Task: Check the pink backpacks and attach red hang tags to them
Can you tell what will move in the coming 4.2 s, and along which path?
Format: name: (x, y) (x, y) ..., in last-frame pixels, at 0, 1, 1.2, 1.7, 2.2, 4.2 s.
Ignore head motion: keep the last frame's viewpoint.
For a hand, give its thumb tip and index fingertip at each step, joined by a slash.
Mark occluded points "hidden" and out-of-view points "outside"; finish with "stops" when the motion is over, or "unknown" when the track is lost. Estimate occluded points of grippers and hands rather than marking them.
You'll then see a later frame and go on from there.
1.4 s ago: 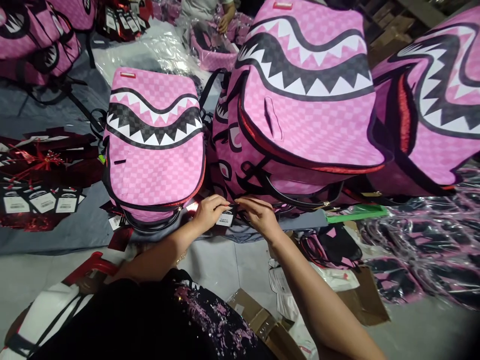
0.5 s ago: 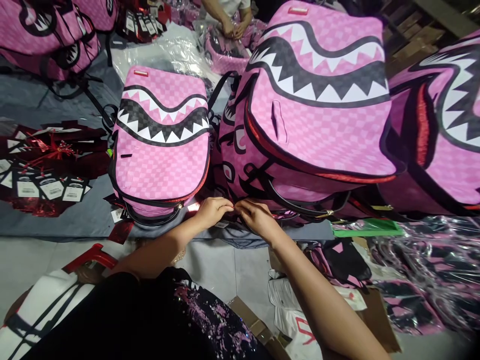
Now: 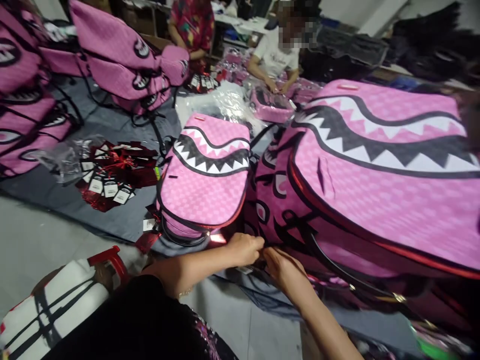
left hand: (255, 249)/(258, 248) (266, 255)/(263, 250) (268, 256)/(264, 251) (268, 256)/(263, 252) (267, 254)/(263, 252) (134, 170)/(134, 168)
right hand: (267, 253)/(265, 262) (268, 250)/(268, 247) (269, 249)/(269, 248) unknown

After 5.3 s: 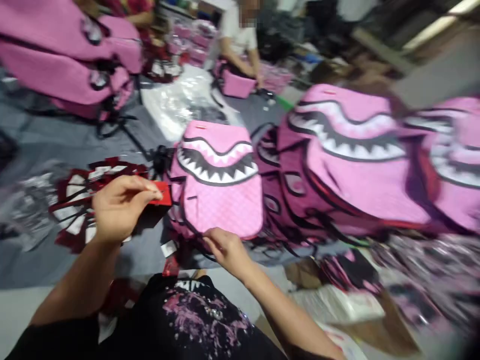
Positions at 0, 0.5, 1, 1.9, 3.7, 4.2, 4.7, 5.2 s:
red hang tag with barcode label: (159, 193) (254, 258) (284, 265) hidden hidden hidden (321, 263) (321, 267)
left hand: (161, 192)/(156, 193) (314, 256)/(309, 256) (307, 229)/(307, 232) (319, 233)/(322, 229) (316, 251)/(317, 227) (291, 228)/(302, 221) (322, 247)/(332, 240) (319, 244)/(313, 235)
right hand: (209, 240)/(205, 241) (328, 249)/(323, 238) (331, 236)/(326, 227) (368, 235)/(360, 231) (362, 229)/(355, 219) (362, 230)/(359, 223) (368, 232)/(362, 227) (368, 232)/(362, 228)

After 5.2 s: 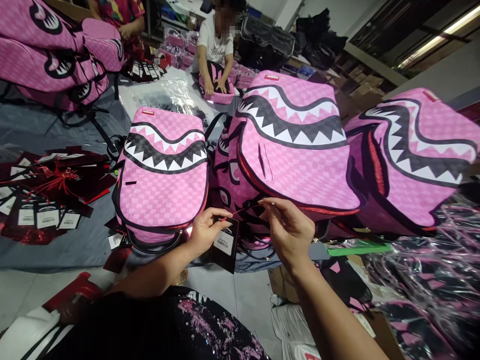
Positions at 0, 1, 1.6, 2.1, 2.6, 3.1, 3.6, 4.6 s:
red hang tag with barcode label: (224, 245) (227, 231) hidden hidden hidden (211, 238) (209, 240) (216, 241)
left hand: (231, 224)/(228, 215) (235, 212)/(240, 214) (234, 215)/(239, 217) (225, 217)/(230, 219) (235, 219)/(236, 223) (244, 223)/(239, 219) (242, 225)/(238, 221) (247, 225)/(240, 224)
right hand: (266, 206)/(262, 202) (250, 214)/(243, 216) (246, 216)/(239, 218) (242, 219)/(241, 222) (241, 218)/(242, 218) (246, 222)/(246, 222) (250, 223)/(247, 224) (254, 222)/(252, 216)

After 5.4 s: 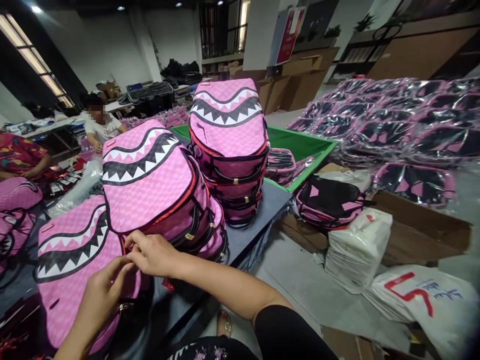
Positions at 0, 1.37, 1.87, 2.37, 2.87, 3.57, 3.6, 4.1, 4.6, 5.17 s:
red hang tag with barcode label: (127, 303) (100, 285) stops
red hang tag with barcode label: hidden hidden hidden hidden hidden (20, 339) (18, 335) outside outside outside
left hand: (131, 268)/(131, 266) (95, 266)/(88, 269) (69, 270)/(74, 264) outside outside (9, 340)/(21, 336) (9, 341)/(20, 338) outside outside outside

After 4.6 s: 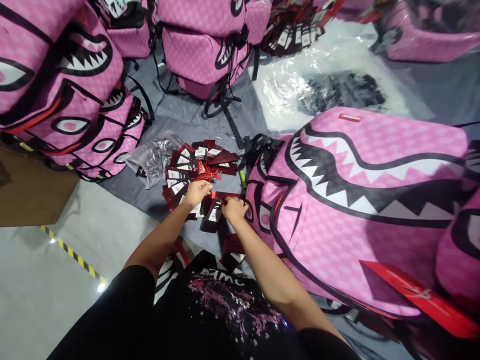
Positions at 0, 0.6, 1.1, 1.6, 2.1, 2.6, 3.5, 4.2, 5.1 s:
red hang tag with barcode label: (213, 213) (214, 211) (212, 215) (276, 314) outside outside outside outside outside
left hand: (212, 186)/(212, 188) (208, 192)/(208, 196) (204, 206)/(205, 208) (315, 284)/(326, 288) outside outside outside outside unknown
right hand: (225, 205)/(224, 201) (225, 193)/(223, 197) (223, 206)/(222, 201) (282, 280)/(270, 280) outside outside outside outside outside

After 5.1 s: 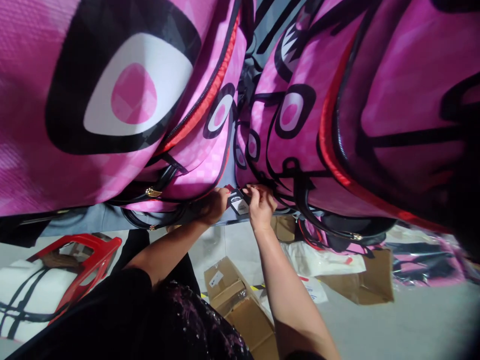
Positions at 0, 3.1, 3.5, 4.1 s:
red hang tag with barcode label: (238, 203) hidden (230, 216) (233, 215)

